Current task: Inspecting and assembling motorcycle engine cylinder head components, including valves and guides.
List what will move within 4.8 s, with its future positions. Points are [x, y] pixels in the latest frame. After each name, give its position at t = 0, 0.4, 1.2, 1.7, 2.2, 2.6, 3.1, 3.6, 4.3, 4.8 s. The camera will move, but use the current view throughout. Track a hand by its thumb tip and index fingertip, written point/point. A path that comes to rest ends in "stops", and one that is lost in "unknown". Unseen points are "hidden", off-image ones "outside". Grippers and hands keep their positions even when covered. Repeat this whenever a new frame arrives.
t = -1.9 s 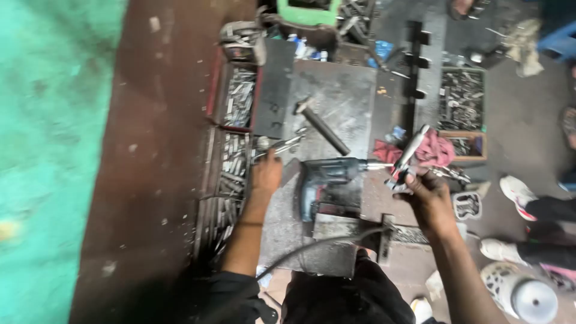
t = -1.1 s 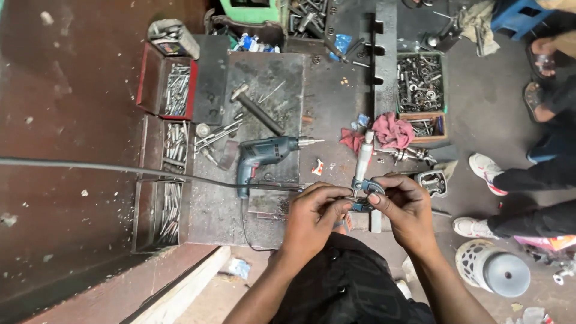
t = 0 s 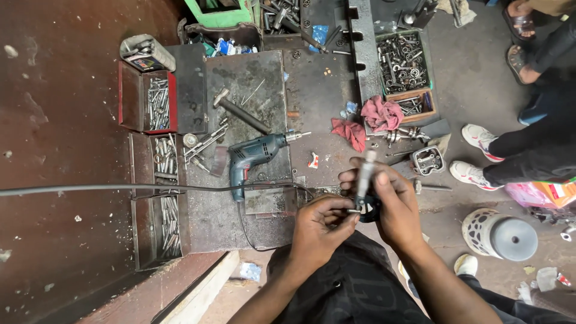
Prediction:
micrometer with blue frame: [364, 186] [362, 187] [347, 176] [343, 182] [345, 178] [345, 181] [327, 178] [303, 184] [318, 123] [314, 115]
small steel pin: [352, 212] [349, 212] [341, 213] [336, 213] [339, 216] [340, 214] [317, 212] [291, 208] hidden hidden
left hand: [356, 218]/[355, 208] [351, 218]/[351, 205] [339, 217]/[333, 201] [336, 215]/[331, 215] [343, 222]/[329, 217] [345, 221]/[334, 212] [316, 212]/[313, 213] [284, 209]/[285, 215] [288, 114]/[287, 115] [302, 133]/[294, 123]
right hand: [375, 178]/[355, 163] [371, 182]/[356, 171] [363, 200]/[356, 192] [355, 207]/[351, 193] [359, 203]/[355, 194] [358, 206]/[353, 194] [339, 204]/[336, 193] [308, 209]/[308, 197] [325, 128]/[324, 127] [321, 120]/[319, 119]

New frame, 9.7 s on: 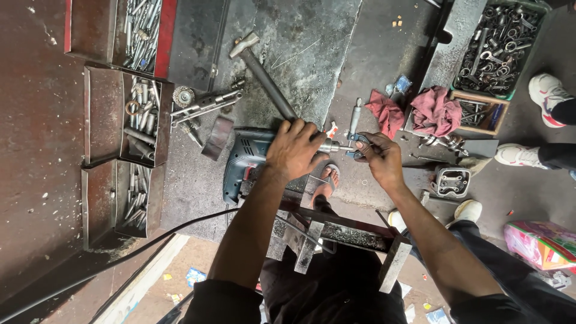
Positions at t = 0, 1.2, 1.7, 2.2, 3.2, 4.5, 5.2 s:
micrometer with blue frame: [355, 129] [352, 130] [353, 131] [355, 136] [445, 163] [366, 296] outside
left hand: [325, 157]/[319, 134] [326, 155]/[321, 132] [321, 158]/[318, 134] [323, 160]/[318, 135] [320, 158]/[317, 135] outside outside
right hand: [358, 144]/[358, 136] [357, 147]/[356, 135] [356, 149]/[356, 135] [359, 153]/[358, 142] [439, 176]/[437, 169] outside/[365, 302] outside

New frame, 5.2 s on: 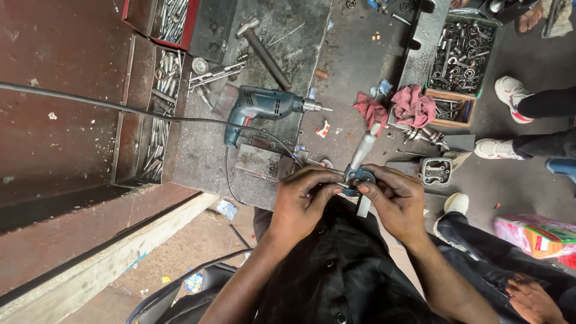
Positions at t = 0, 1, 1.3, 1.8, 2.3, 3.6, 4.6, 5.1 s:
micrometer with blue frame: [360, 159] [365, 173] [362, 167] [362, 173] [362, 168] [365, 165] [375, 175] [374, 176]
small steel pin: [342, 184] [342, 194] [348, 196] [350, 196] [347, 201] [349, 196] [356, 201] [354, 202]
left hand: [337, 186]/[338, 177] [336, 181]/[327, 187] [345, 199]/[337, 196] [345, 193]/[337, 194] [346, 201]/[338, 195] [352, 206]/[345, 189] [357, 207]/[353, 195] [357, 211]/[350, 198]
right hand: [362, 186]/[364, 168] [366, 200]/[366, 179] [369, 196]/[369, 175] [366, 200]/[367, 178] [371, 200]/[369, 179] [373, 197]/[372, 176] [396, 165]/[366, 149] [397, 185]/[370, 155]

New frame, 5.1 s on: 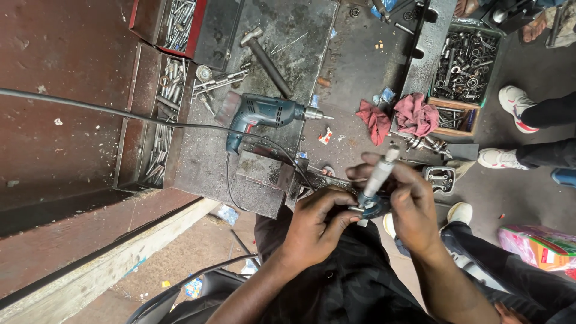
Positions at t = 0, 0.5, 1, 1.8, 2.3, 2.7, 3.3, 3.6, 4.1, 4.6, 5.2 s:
micrometer with blue frame: [376, 183] [357, 172] [366, 170] [362, 173] [363, 169] [365, 167] [371, 112] [347, 87] stops
left hand: [359, 218]/[352, 205] [350, 210]/[343, 201] [359, 212]/[341, 206] [350, 202]/[341, 205] [352, 206]/[344, 198] [354, 197]/[347, 198] [323, 112]/[329, 110] [310, 62]/[309, 57] [324, 103]/[325, 86] stops
right hand: [399, 192]/[373, 162] [373, 205]/[367, 190] [380, 200]/[378, 186] [376, 206]/[374, 188] [375, 203]/[371, 188] [377, 198]/[374, 183] [370, 132]/[366, 124] [351, 96]/[349, 97] [348, 98]/[347, 97] [347, 102]/[348, 98] [347, 103]/[348, 101]

